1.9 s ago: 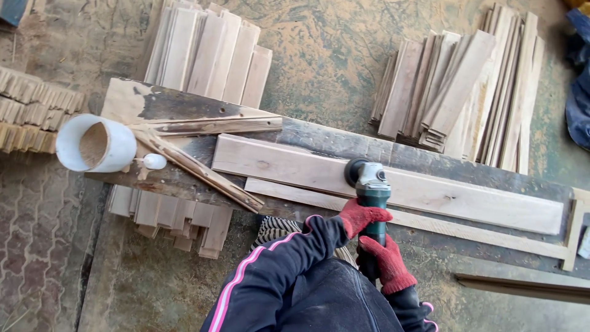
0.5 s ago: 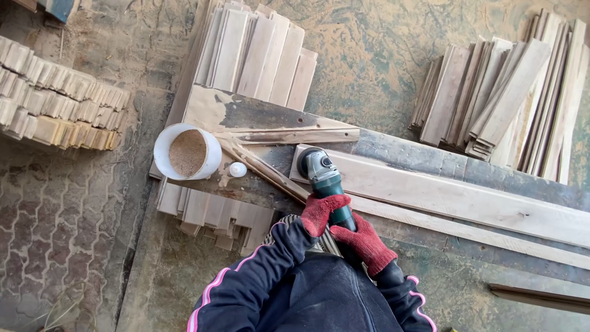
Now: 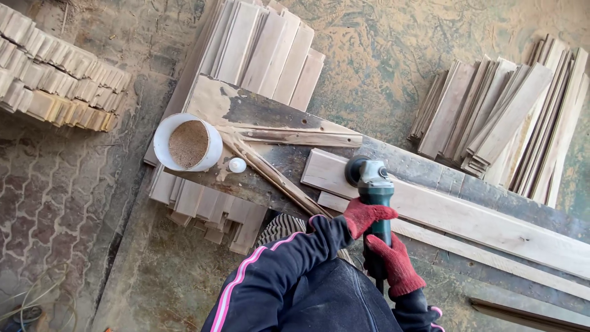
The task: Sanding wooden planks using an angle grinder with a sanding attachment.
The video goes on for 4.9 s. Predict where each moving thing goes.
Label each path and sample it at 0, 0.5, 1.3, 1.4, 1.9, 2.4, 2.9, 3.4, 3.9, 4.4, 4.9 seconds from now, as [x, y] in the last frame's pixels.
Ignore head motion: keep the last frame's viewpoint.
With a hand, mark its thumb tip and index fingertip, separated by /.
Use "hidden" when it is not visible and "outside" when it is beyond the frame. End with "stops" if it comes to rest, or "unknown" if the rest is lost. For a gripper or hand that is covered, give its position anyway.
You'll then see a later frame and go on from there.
teal angle grinder: [376, 197] [375, 202] [443, 232] [441, 232] [361, 207] [369, 212] [364, 213] [331, 195] [330, 203] [353, 212] [362, 203]
left hand: [391, 214]/[384, 206] [389, 222]/[384, 213] [457, 256]/[446, 244] [456, 255]/[445, 243] [379, 226]/[373, 219] [385, 232]/[379, 222] [382, 231]/[373, 222] [351, 209]/[344, 203] [349, 219]/[345, 211] [369, 230]/[363, 220] [377, 223]/[373, 215]
right hand: [373, 239]/[371, 237] [368, 247]/[369, 240] [423, 271]/[419, 271] [422, 271]/[418, 271] [362, 257]/[365, 240] [366, 261]/[369, 248] [364, 260]/[366, 248] [329, 245]/[338, 235] [337, 251]/[341, 235] [352, 258]/[354, 250] [358, 251]/[360, 241]

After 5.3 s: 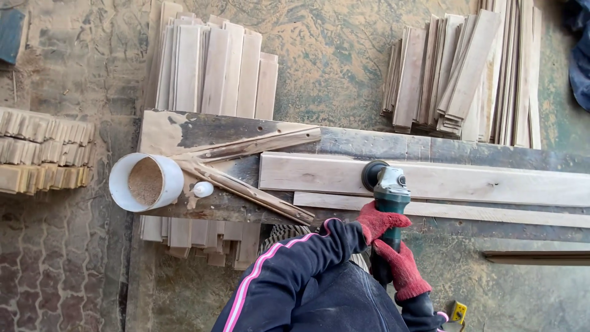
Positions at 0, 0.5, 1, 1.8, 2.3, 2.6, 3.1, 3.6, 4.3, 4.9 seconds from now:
teal angle grinder: [391, 203] [321, 186] [334, 190] [488, 214] [429, 204] [442, 213] [459, 231] [454, 213] [405, 195] [417, 195]
long wide wooden plank: [439, 182] [439, 182] [439, 182] [439, 182] [439, 182] [395, 155] [408, 173] [433, 177] stops
left hand: [404, 223]/[396, 212] [339, 201]/[331, 191] [354, 202]/[347, 198] [502, 233]/[482, 221] [431, 232]/[428, 215] [379, 160]/[367, 135] [388, 178]/[384, 151] [292, 178]/[279, 163] [429, 214]/[419, 205] [437, 205]/[417, 198]
right hand: [380, 245]/[379, 247] [312, 235]/[323, 228] [330, 235]/[339, 226] [470, 245]/[469, 249] [422, 251]/[418, 231] [427, 256]/[428, 234] [439, 269]/[440, 248] [437, 252]/[426, 236] [407, 246]/[402, 226] [424, 245]/[427, 227]

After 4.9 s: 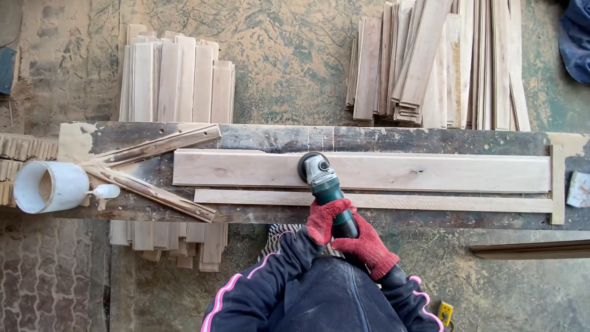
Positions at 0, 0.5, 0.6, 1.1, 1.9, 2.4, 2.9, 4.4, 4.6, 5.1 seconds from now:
teal angle grinder: [327, 192] [380, 192] [392, 194] [343, 189] [362, 187] [383, 191] [294, 185] [298, 198] [319, 196] [261, 194]
left hand: [350, 202]/[338, 195] [399, 208]/[389, 197] [407, 212]/[400, 201] [365, 194]/[353, 190] [384, 198]/[376, 194] [399, 207]/[394, 199] [317, 191]/[310, 188] [314, 210]/[315, 202] [331, 211]/[331, 202] [284, 198]/[282, 192]
right hand: [323, 246]/[337, 227] [371, 247]/[381, 232] [384, 247]/[388, 230] [345, 242]/[357, 224] [365, 240]/[374, 226] [379, 244]/[383, 235] [297, 239]/[310, 222] [310, 251]/[314, 231] [322, 250]/[327, 232] [272, 247]/[284, 226]

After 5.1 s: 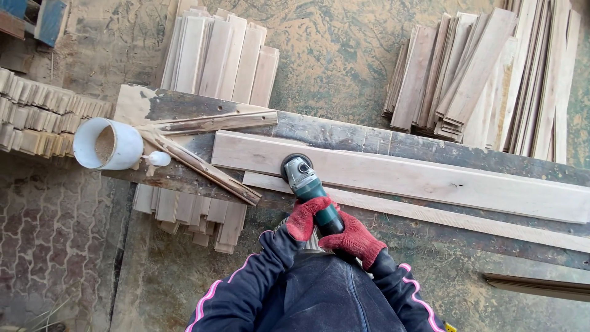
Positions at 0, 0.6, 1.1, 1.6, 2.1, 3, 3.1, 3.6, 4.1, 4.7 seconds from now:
teal angle grinder: [311, 192] [341, 186] [312, 176] [417, 206] [304, 181] [425, 202] [420, 202] [402, 207] [376, 211] [389, 209]
left hand: [337, 200]/[331, 194] [365, 201]/[356, 194] [335, 185]/[330, 181] [429, 226]/[424, 216] [327, 193]/[320, 185] [435, 223]/[425, 210] [433, 223]/[422, 210] [417, 229]/[412, 219] [393, 229]/[390, 221] [404, 230]/[402, 223]
right hand: [316, 247]/[327, 228] [336, 242]/[348, 225] [317, 229]/[326, 212] [397, 256]/[400, 248] [305, 236]/[315, 219] [396, 241]/[405, 241] [394, 243]/[403, 241] [392, 257]/[394, 246] [376, 261]/[378, 245] [380, 259]/[382, 245]

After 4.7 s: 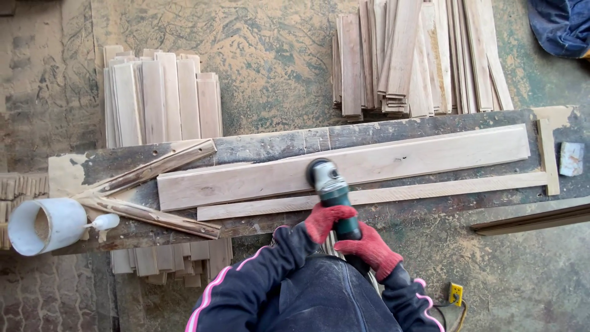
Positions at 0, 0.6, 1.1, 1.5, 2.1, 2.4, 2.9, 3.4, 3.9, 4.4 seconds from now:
teal angle grinder: [336, 197] [362, 177] [357, 179] [361, 177] [386, 180] [355, 186] [363, 185] [387, 182] [344, 181] [356, 172]
left hand: [351, 214]/[351, 206] [382, 188]/[372, 183] [382, 192]/[369, 185] [380, 190]/[370, 183] [399, 195]/[392, 189] [382, 198]/[370, 193] [387, 198]/[376, 192] [402, 200]/[395, 194] [359, 195]/[356, 188] [374, 187]/[365, 180]
right hand: [339, 248]/[342, 233] [359, 225]/[368, 216] [354, 228]/[362, 218] [350, 223]/[361, 216] [376, 225]/[378, 219] [355, 234]/[362, 221] [357, 229]/[365, 221] [377, 228]/[380, 223] [346, 228]/[347, 216] [345, 218]/[355, 210]

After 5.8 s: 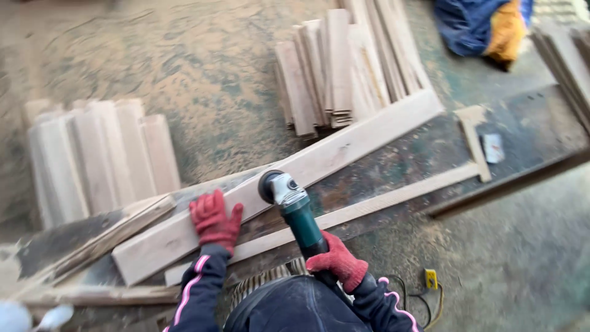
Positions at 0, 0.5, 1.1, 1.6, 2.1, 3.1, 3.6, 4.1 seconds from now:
teal angle grinder: [299, 214] [342, 212] [301, 234] [314, 227] [292, 237] [259, 247] [258, 243] [297, 228]
long wide wooden plank: [290, 176] [309, 189] [338, 193] stops
left hand: [238, 203]/[218, 190] [255, 210]/[239, 194] [318, 242]/[313, 234] [331, 237]/[326, 231] [311, 243]/[308, 238] [277, 257]/[274, 249] [273, 256]/[271, 248] [308, 245]/[305, 235]
right hand: [312, 265]/[306, 238] [340, 265]/[338, 239] [317, 288]/[314, 264] [327, 277]/[325, 260] [313, 280]/[310, 261] [278, 294]/[280, 275] [274, 291]/[277, 274] [306, 273]/[307, 265]

